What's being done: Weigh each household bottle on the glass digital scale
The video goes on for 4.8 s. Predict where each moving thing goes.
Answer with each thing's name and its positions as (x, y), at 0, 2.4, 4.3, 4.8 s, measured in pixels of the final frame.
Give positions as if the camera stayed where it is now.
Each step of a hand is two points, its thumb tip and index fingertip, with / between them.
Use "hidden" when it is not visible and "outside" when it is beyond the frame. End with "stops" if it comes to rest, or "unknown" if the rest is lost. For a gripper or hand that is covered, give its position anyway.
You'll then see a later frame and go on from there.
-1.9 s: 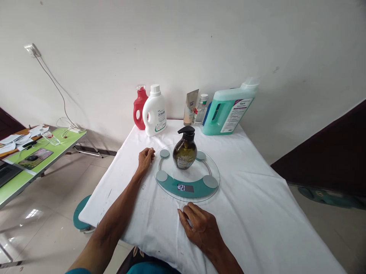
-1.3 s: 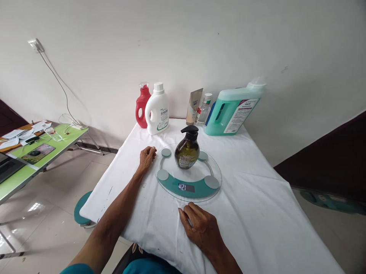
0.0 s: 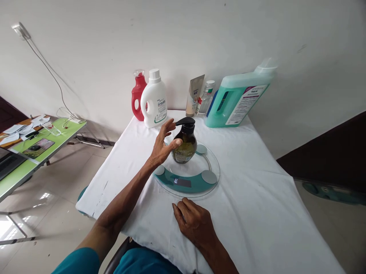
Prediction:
dark green pump bottle: (185, 144) (137, 119) stops
left hand: (180, 139)/(175, 119) (142, 118)/(134, 117) (196, 101)/(184, 92) (201, 100)/(197, 100)

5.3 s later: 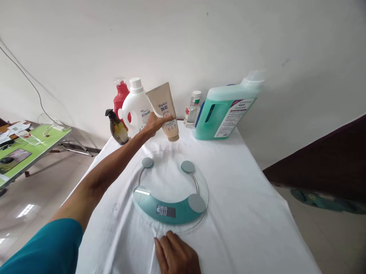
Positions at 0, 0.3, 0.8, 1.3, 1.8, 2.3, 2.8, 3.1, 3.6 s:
beige conditioner tube: (164, 111) (163, 138) (167, 156) (169, 160) stops
left hand: (176, 117)/(171, 114) (175, 152)/(169, 143) (173, 174)/(171, 163) (161, 175)/(162, 163) (118, 152)/(126, 163) (120, 153)/(127, 164) (130, 159)/(131, 169) (134, 165)/(134, 175) (139, 172)/(137, 183)
right hand: (158, 239)/(158, 253) (156, 240)/(159, 256) (157, 241)/(160, 257) (157, 240)/(160, 259) (155, 240)/(159, 258) (154, 242)/(157, 260) stops

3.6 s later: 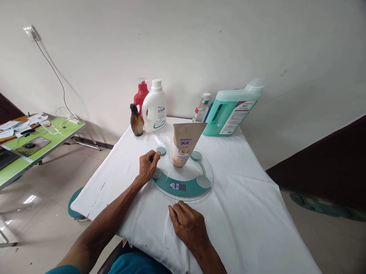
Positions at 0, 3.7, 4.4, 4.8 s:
small clear bottle with white cap: (202, 108) hidden (191, 103) (184, 144)

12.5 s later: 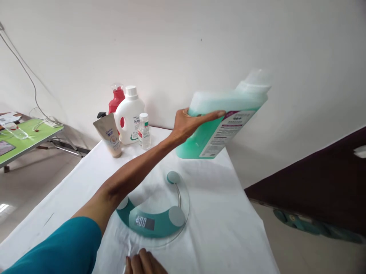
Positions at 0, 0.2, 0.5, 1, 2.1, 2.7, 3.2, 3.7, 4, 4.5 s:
large jug of green liquid: (217, 123) (200, 131) (160, 155) (155, 162) stops
left hand: (225, 114)/(207, 118) (199, 121)/(180, 127) (144, 156)/(134, 154) (135, 165)/(123, 165) (110, 160)/(119, 167) (111, 160)/(119, 168) (112, 160)/(119, 167) (113, 160)/(119, 167) (114, 159)/(119, 167) (107, 158)/(115, 160)

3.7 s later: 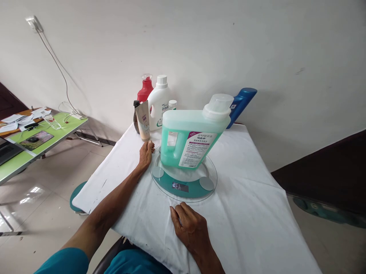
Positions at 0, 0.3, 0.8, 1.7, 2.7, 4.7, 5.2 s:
large jug of green liquid: (191, 137) (191, 137) (191, 137) (195, 137) (124, 130) (117, 134) (117, 134)
blue plastic bottle: (241, 106) (241, 106) (241, 106) (241, 106) (241, 106) (233, 109) (234, 110)
left hand: (151, 139)/(153, 147) (151, 139)/(154, 147) (150, 136)/(152, 139) (174, 132)/(172, 145) (108, 126)/(98, 142) (242, 100)/(228, 103) (240, 110)/(228, 105)

